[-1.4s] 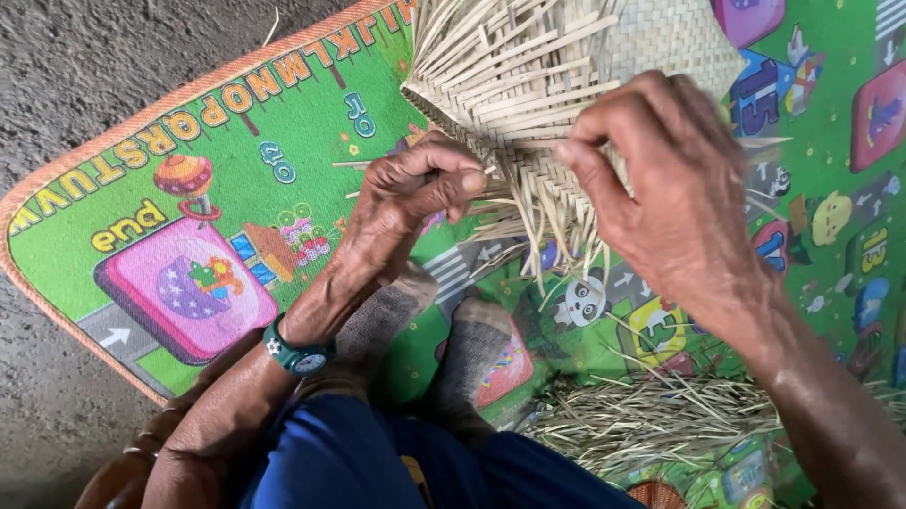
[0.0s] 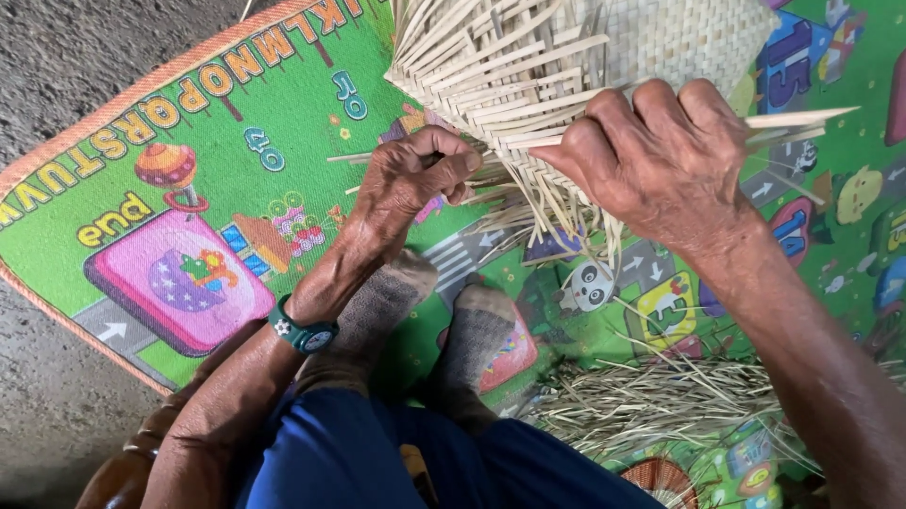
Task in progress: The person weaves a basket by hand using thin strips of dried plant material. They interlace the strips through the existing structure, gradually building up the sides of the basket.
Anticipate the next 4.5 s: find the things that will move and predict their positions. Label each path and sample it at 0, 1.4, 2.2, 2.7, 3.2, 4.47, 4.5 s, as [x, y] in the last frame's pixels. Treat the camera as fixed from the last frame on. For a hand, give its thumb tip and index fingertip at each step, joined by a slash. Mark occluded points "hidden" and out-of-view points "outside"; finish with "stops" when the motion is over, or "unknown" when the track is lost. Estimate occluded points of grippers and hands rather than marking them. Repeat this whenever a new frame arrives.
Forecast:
thin pointed bamboo weaving stick: [757, 122] [769, 111] [767, 119] [777, 120] [783, 116] [773, 130] [777, 131]
left hand: [474, 158]/[469, 168] [483, 153]/[476, 167] [484, 147]/[470, 155] [469, 146]/[469, 141] [473, 150]/[474, 134] [484, 142]/[479, 138] [482, 141]/[477, 137]
right hand: [519, 143]/[604, 139] [514, 147]/[621, 135] [524, 142]/[613, 128] [524, 142]/[625, 125] [538, 144]/[624, 111] [544, 138]/[615, 120] [543, 138]/[613, 121]

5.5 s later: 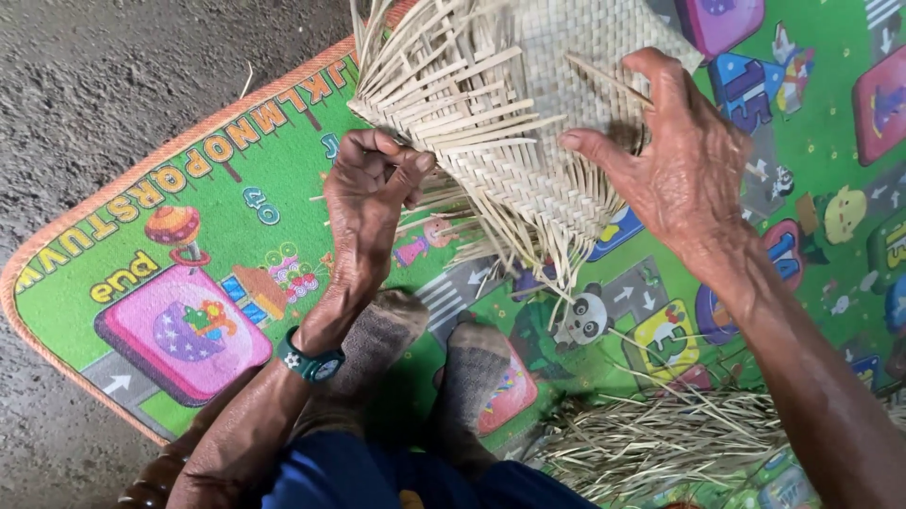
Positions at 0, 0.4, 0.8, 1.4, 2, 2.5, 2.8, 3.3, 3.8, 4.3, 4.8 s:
woven straw basket: [538, 99] [536, 102] [529, 102] [530, 103] [529, 98] [533, 95] [526, 95] [528, 92] [528, 88] [530, 85] [540, 81]
thin pointed bamboo weaving stick: [630, 92] [632, 91] [622, 90] [624, 91] [620, 95] [635, 92] [621, 92] [620, 91] [622, 95] [621, 93] [600, 210]
left hand: [426, 157]/[392, 155] [424, 169]/[390, 147] [418, 174]/[411, 174] [422, 177]/[420, 183] [422, 180]/[415, 175] [441, 178]/[444, 174] [424, 179]/[423, 182] [426, 178]/[422, 181] [429, 170]/[425, 164] [431, 173]/[432, 173] [438, 162]/[446, 173]
right hand: [561, 142]/[633, 69] [564, 140]/[632, 69] [553, 140]/[623, 70] [558, 140]/[624, 71] [551, 143]/[621, 74] [569, 141]/[631, 69] [557, 139]/[622, 69] [557, 139]/[625, 66] [556, 133]/[629, 67] [557, 132]/[627, 68] [596, 186]/[611, 176]

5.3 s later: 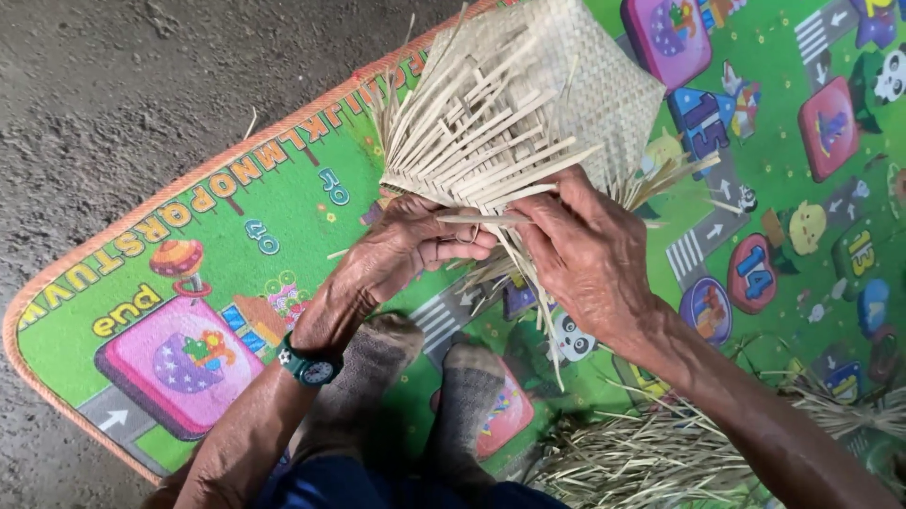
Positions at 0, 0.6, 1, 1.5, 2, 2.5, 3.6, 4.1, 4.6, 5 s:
woven straw basket: [527, 120] [537, 131] [531, 135] [531, 138] [520, 135] [509, 167] [495, 150] [493, 149] [497, 153] [500, 156]
thin pointed bamboo weaving stick: [510, 219] [519, 210] [574, 188] [569, 193] [600, 158] [585, 196] [655, 185] [663, 195] [664, 205] [675, 229]
left hand: [466, 229]/[487, 210] [467, 210]/[486, 206] [471, 205]/[478, 225] [465, 199]/[474, 228] [488, 225]/[433, 241] [475, 255]/[495, 221] [440, 236]/[432, 219] [406, 217]/[422, 220] [412, 222]/[435, 232] [433, 228]/[402, 262]
right hand: [522, 211]/[514, 203] [527, 207]/[542, 215] [613, 184]/[599, 178] [596, 199]/[592, 194] [546, 187]/[595, 128] [509, 213]/[547, 176] [553, 191]/[478, 192] [563, 189]/[479, 192] [581, 212]/[480, 200] [516, 213]/[482, 201]

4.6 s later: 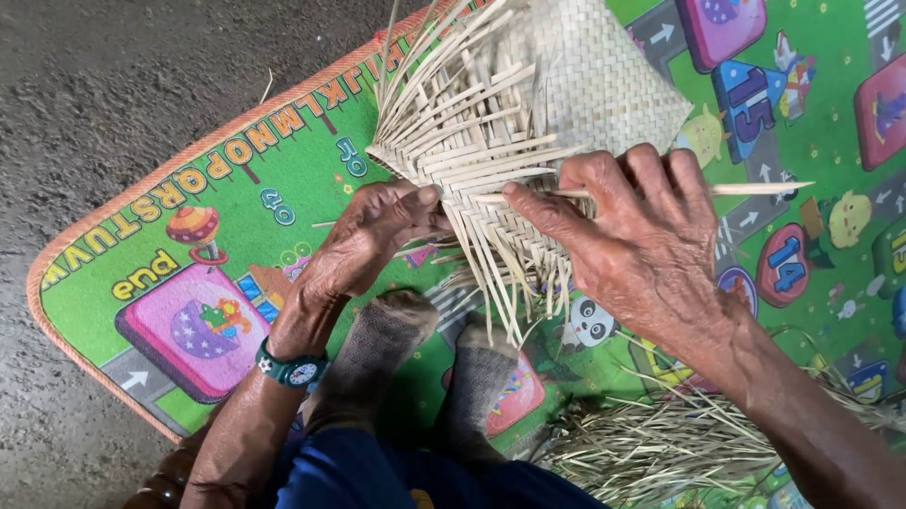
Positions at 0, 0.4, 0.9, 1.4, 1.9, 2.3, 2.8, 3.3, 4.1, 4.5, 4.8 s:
woven straw basket: [531, 124] [534, 127] [540, 129] [541, 123] [715, 109] [623, 128] [596, 114] [591, 103] stops
thin pointed bamboo weaving stick: [718, 189] [730, 217] [704, 184] [673, 179] [694, 202] [708, 218] [694, 197] [689, 188] [687, 183] [688, 177] [694, 179]
left hand: [435, 196]/[458, 208] [456, 204]/[422, 239] [470, 209]/[465, 235] [462, 201]/[470, 201] [753, 156]/[755, 187] [532, 185]/[534, 193] [508, 207]/[471, 185] [500, 202]/[488, 170] [496, 229]/[498, 223] [498, 220]/[503, 206] [497, 216]/[504, 218]
right hand: [621, 193]/[509, 176] [549, 192]/[513, 177] [585, 183]/[512, 186] [556, 182]/[516, 185] [726, 207]/[700, 158] [595, 196]/[580, 188] [579, 197]/[546, 184] [571, 179]/[542, 178] [550, 176]/[546, 182] [530, 202]/[525, 199] [532, 202]/[524, 207]

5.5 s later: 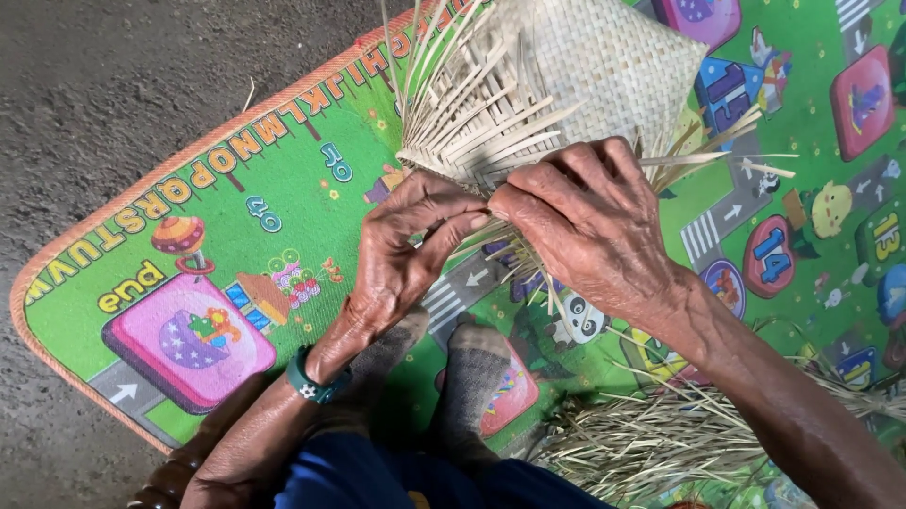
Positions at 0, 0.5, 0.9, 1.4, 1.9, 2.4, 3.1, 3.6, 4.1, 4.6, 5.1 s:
thin pointed bamboo weaving stick: [651, 161] [637, 162] [620, 163] [719, 161] [655, 164] [669, 166] [674, 162] [672, 166] [695, 161] [698, 154] [700, 154]
left hand: [480, 223]/[486, 205] [478, 226]/[487, 206] [479, 232]/[483, 214] [458, 227]/[458, 224] [450, 202]/[452, 202] [453, 203]/[447, 211] [452, 199]/[440, 214] [460, 192]/[442, 213] [468, 191]/[462, 201] [457, 196]/[461, 199] [461, 202]/[457, 204]
right hand: [508, 188]/[505, 200] [509, 194]/[513, 203] [501, 209]/[509, 217] [573, 163]/[565, 153] [556, 170]/[534, 161] [535, 165]/[534, 163] [504, 182]/[565, 179] [506, 183]/[561, 185] [515, 183]/[575, 171] [508, 181]/[582, 178] [508, 183]/[583, 173]

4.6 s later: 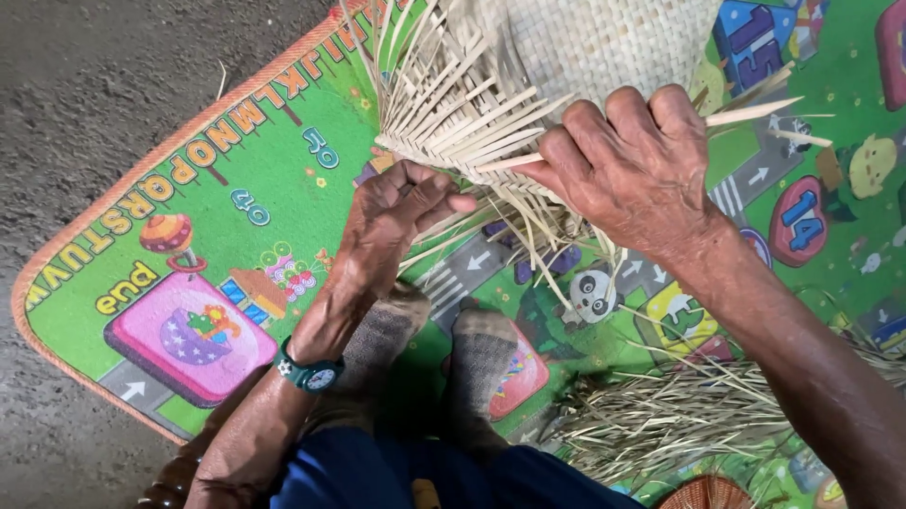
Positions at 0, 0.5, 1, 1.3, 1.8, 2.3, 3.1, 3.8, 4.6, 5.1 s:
thin pointed bamboo weaving stick: [715, 119] [717, 119] [707, 124] [710, 122] [704, 119] [697, 123] [723, 124] stops
right hand: [498, 161]/[581, 153] [499, 163]/[582, 148] [496, 165]/[578, 154] [500, 164]/[577, 146] [493, 162]/[574, 149] [493, 163]/[570, 151] [508, 161]/[595, 148] [503, 162]/[586, 142] stops

